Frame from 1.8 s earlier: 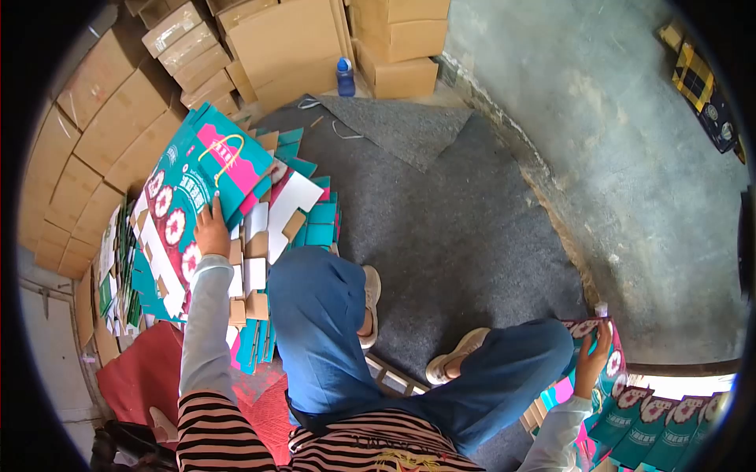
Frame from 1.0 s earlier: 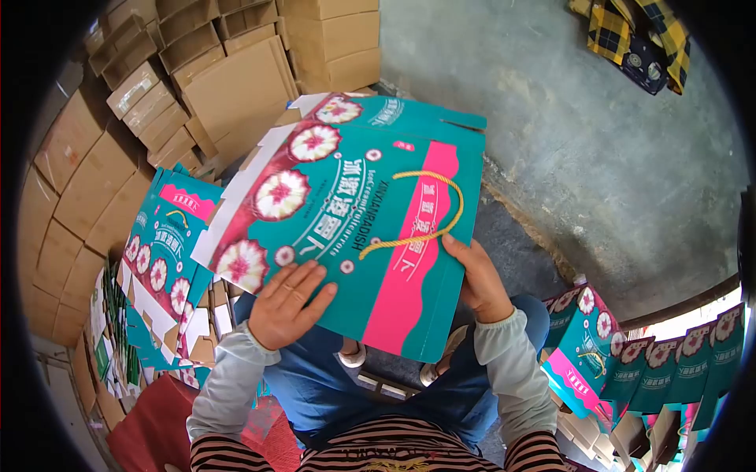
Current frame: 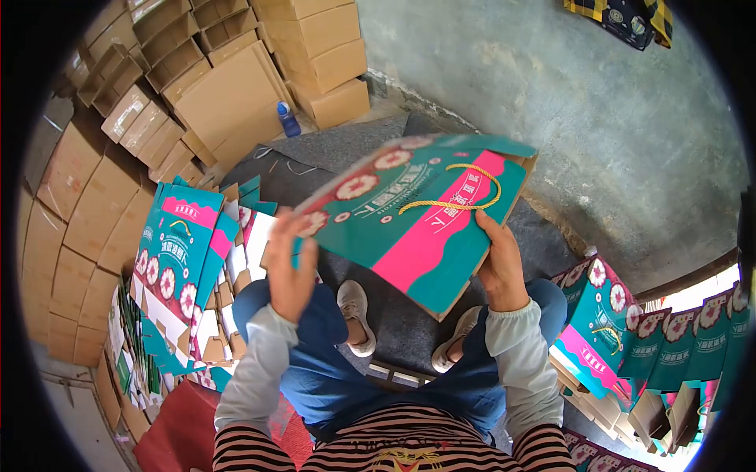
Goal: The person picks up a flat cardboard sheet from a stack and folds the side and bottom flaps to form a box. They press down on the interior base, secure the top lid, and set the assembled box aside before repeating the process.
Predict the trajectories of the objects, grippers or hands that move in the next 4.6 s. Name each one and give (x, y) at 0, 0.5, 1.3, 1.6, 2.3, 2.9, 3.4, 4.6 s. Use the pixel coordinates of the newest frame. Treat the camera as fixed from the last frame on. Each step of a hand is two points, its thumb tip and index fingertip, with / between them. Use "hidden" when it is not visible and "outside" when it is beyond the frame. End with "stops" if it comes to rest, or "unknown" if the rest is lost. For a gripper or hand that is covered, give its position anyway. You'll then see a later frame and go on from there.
teal and pink cardboard gift box with yellow rope handle: (408, 215) (428, 248) (434, 248) (447, 237) (377, 196) (442, 260) (441, 262) (390, 272)
left hand: (313, 247)/(301, 217) (402, 296)/(404, 275) (406, 304)/(407, 289) (333, 277)/(361, 286) (366, 268)/(363, 254) (416, 338)/(426, 317) (418, 349)/(415, 318) (365, 235)/(354, 222)
right hand: (481, 209)/(468, 201) (463, 238)/(447, 239) (460, 242)/(442, 243) (471, 231)/(455, 229) (475, 268)/(477, 261) (479, 239)/(473, 222) (479, 255)/(461, 246) (417, 292)/(413, 269)

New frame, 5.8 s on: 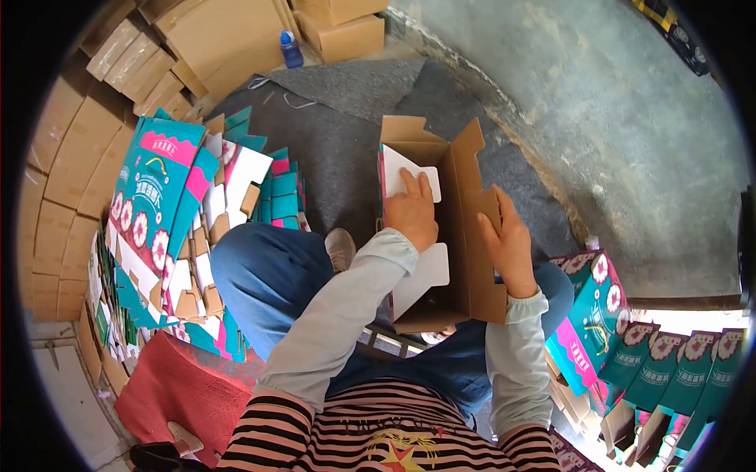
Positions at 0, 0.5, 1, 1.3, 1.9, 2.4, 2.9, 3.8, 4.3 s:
left hand: (424, 224)/(418, 175) (430, 224)/(420, 183) (398, 139)/(375, 101) (417, 178)/(402, 160) (436, 239)/(399, 188) (425, 220)/(402, 181) (418, 195)/(397, 158) (419, 226)/(410, 187) (427, 219)/(420, 188)
right hand: (484, 216)/(495, 189) (436, 338)/(440, 310) (426, 308)/(433, 275) (429, 304)/(436, 272) (428, 302)/(433, 274) (476, 239)/(482, 208) (467, 241)/(472, 207) (440, 248)/(442, 215) (470, 241)/(470, 203)

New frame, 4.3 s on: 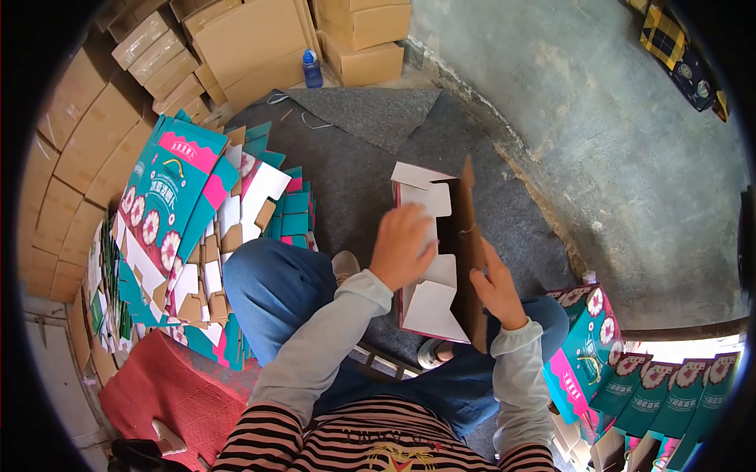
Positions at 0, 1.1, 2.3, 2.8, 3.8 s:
teal and pink cardboard gift box with yellow rope handle: (439, 254) (418, 255) (414, 261) (421, 265) (415, 263)
left hand: (436, 249)/(432, 220) (397, 224)/(393, 205) (402, 365)/(403, 356) (436, 377)/(429, 358) (425, 327)/(432, 304)
right hand: (474, 272)/(477, 236) (472, 269)/(470, 246) (445, 284)/(457, 241) (438, 277)/(450, 245) (414, 238)/(415, 211)

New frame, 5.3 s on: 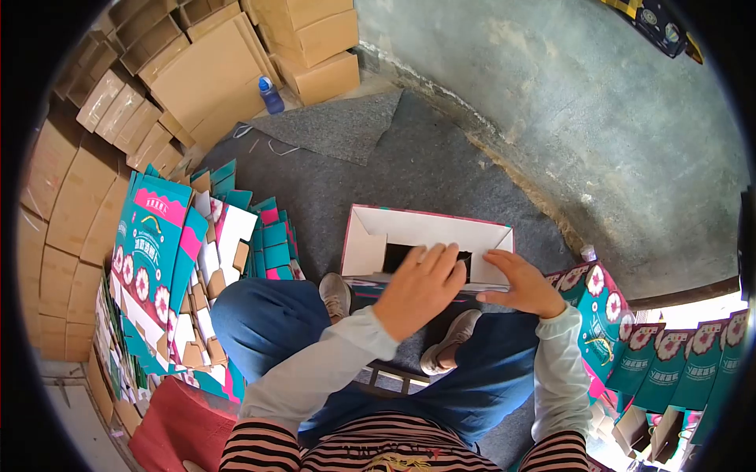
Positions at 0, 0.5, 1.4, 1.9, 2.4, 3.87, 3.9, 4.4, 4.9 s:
left hand: (444, 291)/(449, 265) (396, 265)/(384, 250) (403, 295)/(402, 260) (364, 234)/(340, 217) (337, 212)/(361, 220) (351, 239)/(361, 242) (352, 239)/(362, 242) (346, 226)/(360, 230) (372, 253)/(366, 234)
right hand: (484, 296)/(490, 258) (489, 275)/(496, 252) (464, 301)/(468, 269) (513, 240)/(520, 234) (507, 242)/(494, 237) (491, 244)/(480, 248) (490, 243)/(480, 247) (517, 220)/(506, 229) (498, 246)/(494, 243)

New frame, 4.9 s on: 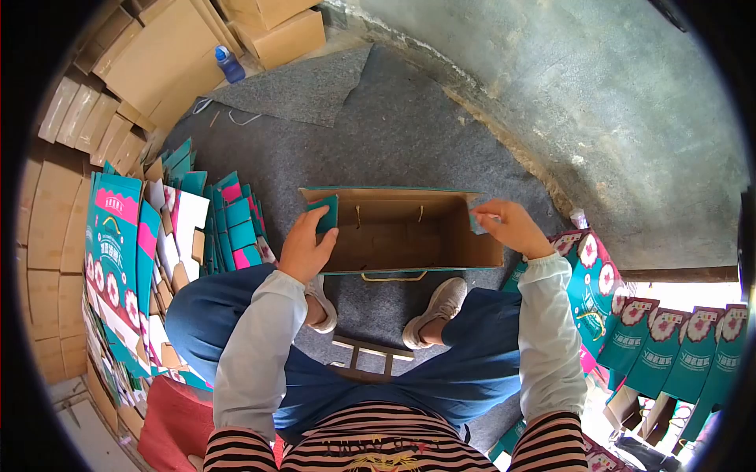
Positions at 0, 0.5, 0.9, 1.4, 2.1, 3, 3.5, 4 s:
teal and pink cardboard gift box with yellow rope handle: (402, 231) (392, 230) (383, 233) (388, 239) stops
left hand: (334, 231)/(326, 208) (351, 247)/(348, 237) (319, 241)/(317, 237) (314, 245)/(319, 226) (315, 254)/(303, 230) (324, 238)/(322, 236) (338, 244)/(333, 233) (334, 264)/(348, 245)
right hand: (482, 217)/(477, 211) (453, 239)/(447, 229) (457, 218)/(455, 210) (455, 219)/(464, 210) (448, 241)/(454, 216) (441, 239)/(439, 203) stops

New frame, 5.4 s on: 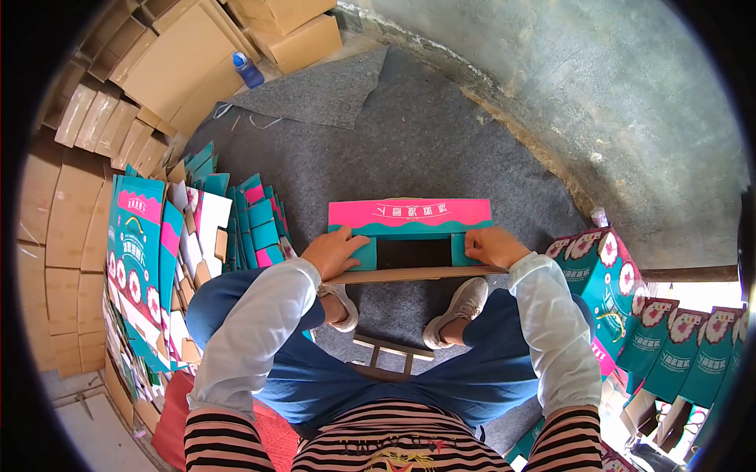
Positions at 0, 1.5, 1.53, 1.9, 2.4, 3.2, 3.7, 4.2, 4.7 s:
teal and pink cardboard gift box with yellow rope handle: (411, 240) (408, 236) (408, 236) (409, 235) (498, 169) (646, 295) (639, 299) (633, 306) (612, 314)
left hand: (356, 264)/(367, 241) (354, 248)/(339, 244) (347, 236)/(333, 236) (344, 213)/(340, 227) (380, 160)/(367, 118) (623, 281)/(633, 241) (598, 310)/(604, 275) (586, 333)/(597, 290) (529, 344)/(548, 298)
right hand: (468, 253)/(472, 249) (449, 228)/(462, 222) (456, 218)/(470, 214) (485, 204)/(473, 221) (608, 158)/(587, 151) (663, 368)/(658, 351) (649, 376)/(647, 362) (640, 383)/(636, 377) (584, 351)/(597, 334)

